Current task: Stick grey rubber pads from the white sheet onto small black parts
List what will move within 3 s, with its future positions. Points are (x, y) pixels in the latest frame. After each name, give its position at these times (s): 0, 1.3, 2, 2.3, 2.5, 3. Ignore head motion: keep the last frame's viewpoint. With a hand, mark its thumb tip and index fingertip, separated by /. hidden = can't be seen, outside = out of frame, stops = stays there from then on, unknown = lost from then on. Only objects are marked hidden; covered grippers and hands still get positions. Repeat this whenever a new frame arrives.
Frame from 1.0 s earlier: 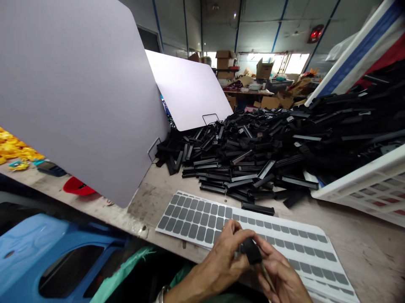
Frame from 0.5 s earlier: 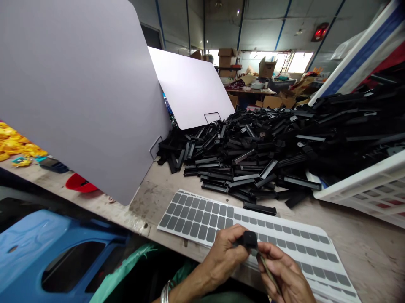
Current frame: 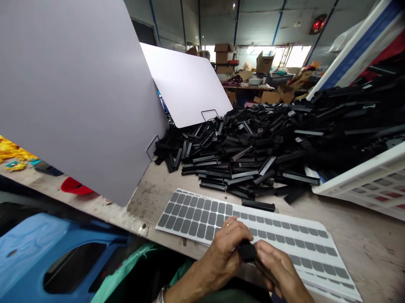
small black plastic part: (247, 251) (238, 236) (246, 253) stops
thin metal blade tool: (266, 271) (274, 261) (273, 266) stops
grey rubber pad: hidden (264, 248) (252, 250) (249, 250) stops
left hand: (247, 247)/(255, 247) (247, 252)/(250, 239) (257, 274)/(258, 263) (259, 275)/(258, 263) (259, 275)/(258, 263) (261, 281)/(258, 270)
right hand: (257, 246)/(258, 268) (270, 248)/(263, 245) (260, 253)/(258, 261) (259, 253)/(255, 260) (258, 253)/(255, 260) (261, 256)/(258, 266)

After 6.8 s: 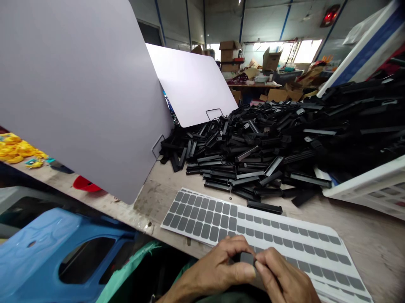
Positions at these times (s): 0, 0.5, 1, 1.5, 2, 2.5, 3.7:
small black plastic part: (265, 207) (265, 207) (265, 207) (265, 207) (265, 207) (265, 207) (234, 220)
white sheet of grey pads: (259, 238) (259, 238) (259, 238) (259, 238) (255, 238) (258, 236) (268, 240)
thin metal blade tool: hidden (252, 259) (251, 235) (241, 223) hidden hidden (298, 264)
grey rubber pad: hidden hidden hidden hidden hidden (241, 224) (279, 238)
left hand: (259, 274)/(257, 271) (212, 249)/(206, 263) (164, 292)/(168, 289) (226, 251)/(228, 230) (235, 260)/(234, 225) (242, 266)/(246, 229) (229, 205)/(240, 203)

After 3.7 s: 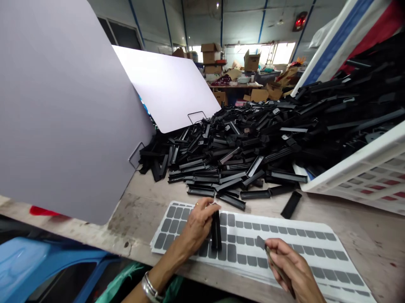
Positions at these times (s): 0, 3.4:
small black plastic part: (216, 230) (188, 241)
thin metal blade tool: (278, 268) (245, 259)
left hand: (210, 214)/(222, 210) (226, 259)/(225, 274)
right hand: (270, 246)/(263, 247) (255, 261)/(244, 252)

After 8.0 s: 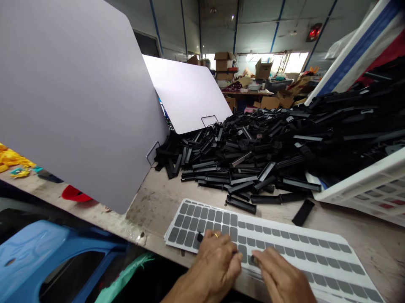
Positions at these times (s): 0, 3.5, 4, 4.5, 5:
small black plastic part: (241, 205) (241, 269) (240, 268) (191, 233) (205, 240)
left hand: (240, 253)/(236, 269) (254, 295)/(254, 281) (254, 293)/(255, 279) (231, 251)/(227, 267) (238, 277)/(245, 260)

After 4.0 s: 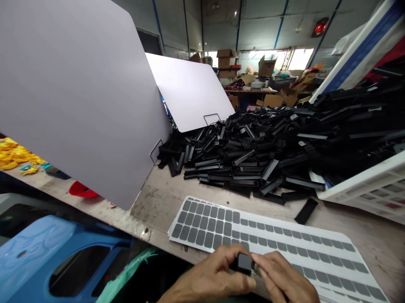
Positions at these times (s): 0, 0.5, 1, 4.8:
small black plastic part: (242, 263) (193, 229) (207, 237) hidden
left hand: (257, 287)/(257, 275) (233, 247)/(229, 262) (240, 273)/(246, 257) (262, 289)/(261, 280)

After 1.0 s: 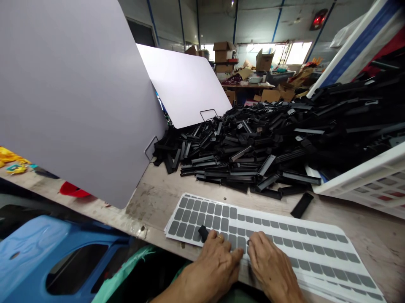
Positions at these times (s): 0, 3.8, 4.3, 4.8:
small black plastic part: hidden (242, 259) (240, 261) (189, 232)
left hand: (236, 268)/(243, 251) (258, 285)/(257, 275) (262, 288)/(253, 280) (227, 243)/(225, 258)

